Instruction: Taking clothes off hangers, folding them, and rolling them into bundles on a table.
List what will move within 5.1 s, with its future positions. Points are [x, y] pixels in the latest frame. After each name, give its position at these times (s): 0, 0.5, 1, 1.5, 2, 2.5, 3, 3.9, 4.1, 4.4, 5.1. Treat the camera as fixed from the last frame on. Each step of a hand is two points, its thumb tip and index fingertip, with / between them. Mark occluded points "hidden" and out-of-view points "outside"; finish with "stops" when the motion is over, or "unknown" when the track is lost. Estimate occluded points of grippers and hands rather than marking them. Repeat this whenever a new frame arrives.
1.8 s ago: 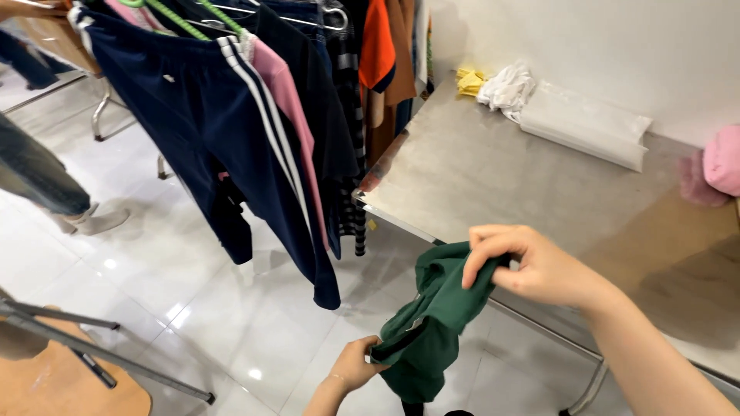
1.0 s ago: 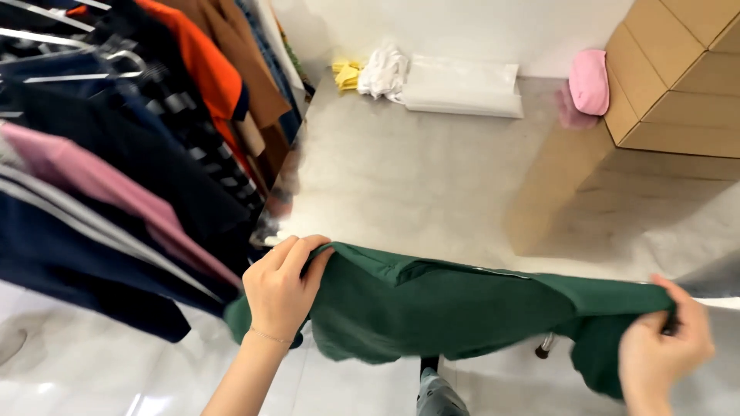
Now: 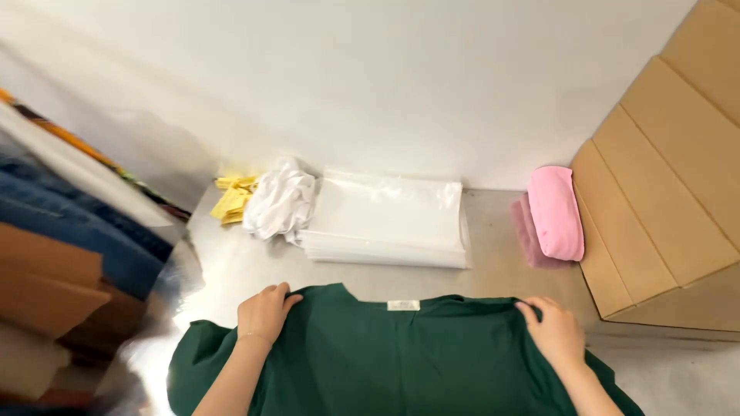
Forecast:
dark green blouse: [405, 364] [396, 377] [399, 397] [400, 410] [426, 407] outside [425, 412] stops
left hand: [299, 295]/[282, 305] [246, 348]/[226, 328] outside [218, 365]/[216, 366] [400, 407]/[394, 397] [448, 412]/outside [356, 375]/[346, 343] stops
right hand: [521, 304]/[524, 306] [565, 352]/[566, 350] [608, 362]/[610, 372] [582, 361]/[593, 367] [620, 362]/[588, 368] [663, 361]/[672, 351] [618, 380]/[626, 388] [685, 370]/[701, 356] [661, 370]/[671, 374] [642, 370]/[643, 375] [617, 380]/[632, 385]

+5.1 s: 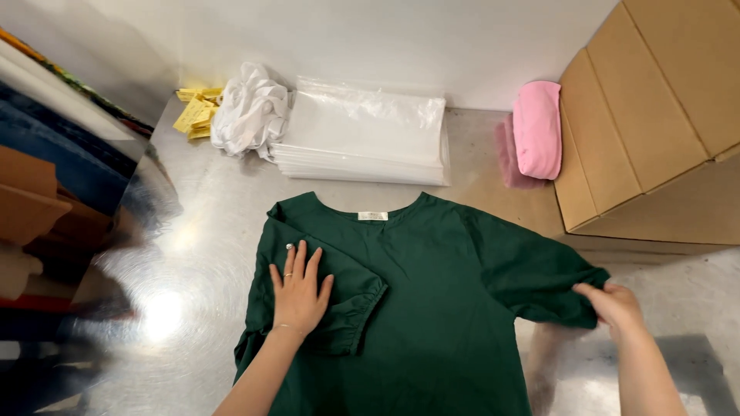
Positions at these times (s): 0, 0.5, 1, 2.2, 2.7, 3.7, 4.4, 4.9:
dark green blouse: [399, 312] [378, 326] [372, 327] [355, 305] [364, 288] [367, 317] [369, 348] [369, 366]
left hand: [332, 276]/[321, 250] [389, 269]/[414, 279] [397, 304]/[390, 271] [417, 313]/[400, 272] [276, 231]/[246, 216] [274, 273]/[275, 253] [278, 310]/[267, 310] [241, 325]/[255, 332]
right hand: [574, 282]/[587, 287] [489, 283]/[502, 269] [429, 339]/[428, 326] [405, 273]/[400, 243] [445, 226]/[458, 209] [458, 266]/[449, 253] [459, 296]/[466, 286] [495, 314]/[467, 314]

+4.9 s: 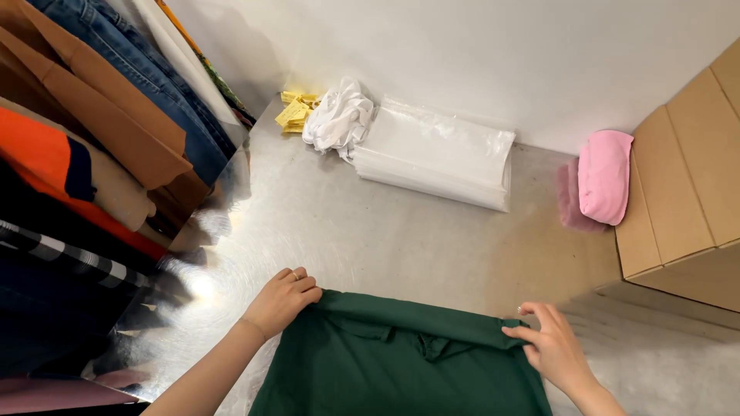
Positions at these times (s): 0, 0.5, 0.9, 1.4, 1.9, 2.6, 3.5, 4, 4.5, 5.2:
dark green blouse: [405, 358] [404, 363] [403, 382] [408, 392] [405, 406] [405, 415] outside outside [413, 414] outside
left hand: [299, 293]/[310, 302] [311, 310]/[316, 282] [293, 340]/[302, 336] [297, 347]/[311, 326] [297, 370]/[298, 356] [299, 384]/[292, 377] [297, 366]/[304, 342] [295, 397]/[281, 389] [284, 400]/[295, 379] outside/[297, 404]
right hand: [534, 341]/[505, 334] [505, 336]/[500, 318] [524, 367]/[521, 370] [525, 379]/[518, 361] [520, 406]/[521, 379] outside [515, 409]/[511, 381] outside outside outside

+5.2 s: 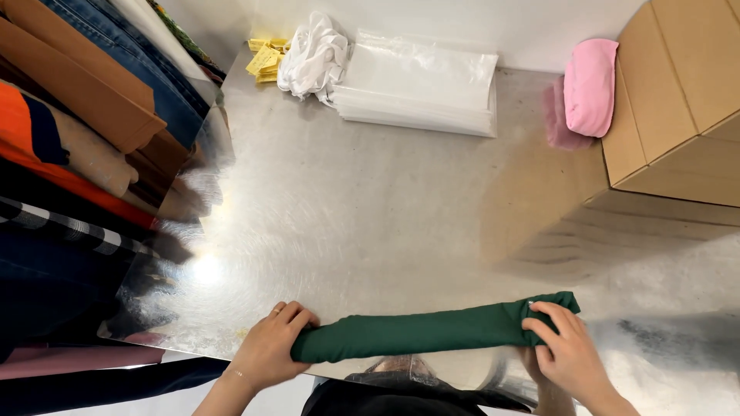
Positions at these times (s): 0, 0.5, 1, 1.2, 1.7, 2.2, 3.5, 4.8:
dark green blouse: [428, 330] [424, 328] [531, 325] [545, 319] [519, 296] [522, 209] [552, 100] [552, 100]
navy track pants with white stripes: [104, 386] hidden hidden hidden hidden hidden hidden outside
left hand: [318, 363]/[316, 328] [342, 360]/[335, 363] [567, 314]/[561, 313] [513, 322]/[492, 295] [481, 342]/[457, 325] [502, 267]/[535, 245] [419, 162]/[414, 142] outside
right hand: [546, 340]/[527, 328] [430, 334]/[418, 319] [518, 336]/[490, 334] [567, 341]/[542, 344] [523, 298]/[541, 297] [555, 224]/[565, 217] [562, 160]/[561, 161] outside

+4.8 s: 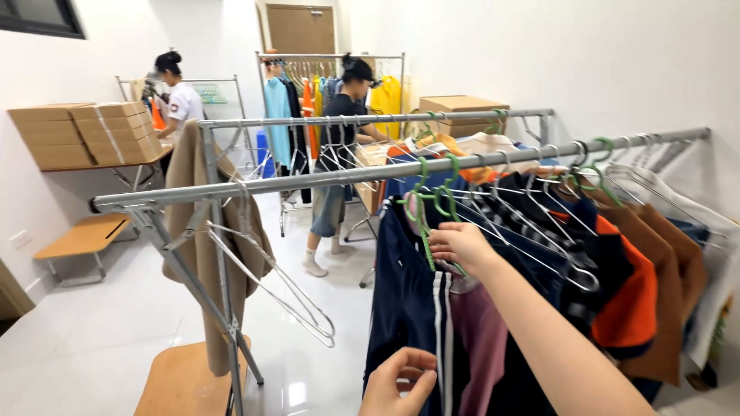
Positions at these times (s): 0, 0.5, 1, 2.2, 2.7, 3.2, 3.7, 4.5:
navy track pants with white stripes: [410, 312] [415, 283] [384, 305] outside outside outside hidden hidden
green plastic hanger: [423, 225] [433, 226] [386, 251] [289, 271] [290, 291] [290, 291] hidden hidden
left hand: [433, 374]/[435, 364] [458, 291]/[442, 262] [468, 317]/[453, 318] [350, 404]/[350, 401] outside outside outside unknown
right hand: [431, 231]/[435, 227] [416, 206]/[430, 225] [383, 257]/[407, 264] [295, 246]/[297, 238] outside outside unknown

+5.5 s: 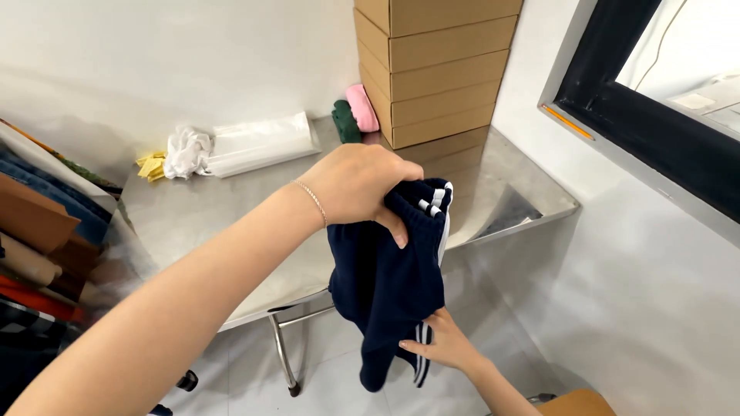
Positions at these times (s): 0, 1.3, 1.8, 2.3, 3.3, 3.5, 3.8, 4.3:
navy track pants with white stripes: [391, 277] [268, 261] [293, 243] [324, 251] [349, 236] [339, 233] [340, 257] [353, 251]
left hand: [406, 248]/[392, 192] [71, 272]/[59, 285] [253, 247]/[241, 230] [336, 226]/[330, 212] [329, 228]/[325, 215] [328, 235]/[321, 221] [314, 252]/[301, 240] [283, 237]/[270, 227]
right hand: [403, 342]/[405, 313] [420, 182]/[411, 178] [395, 218]/[398, 201] [494, 244]/[515, 255] [489, 149]/[496, 142] [489, 167]/[501, 154] [525, 209]/[541, 220] [454, 195]/[463, 177]

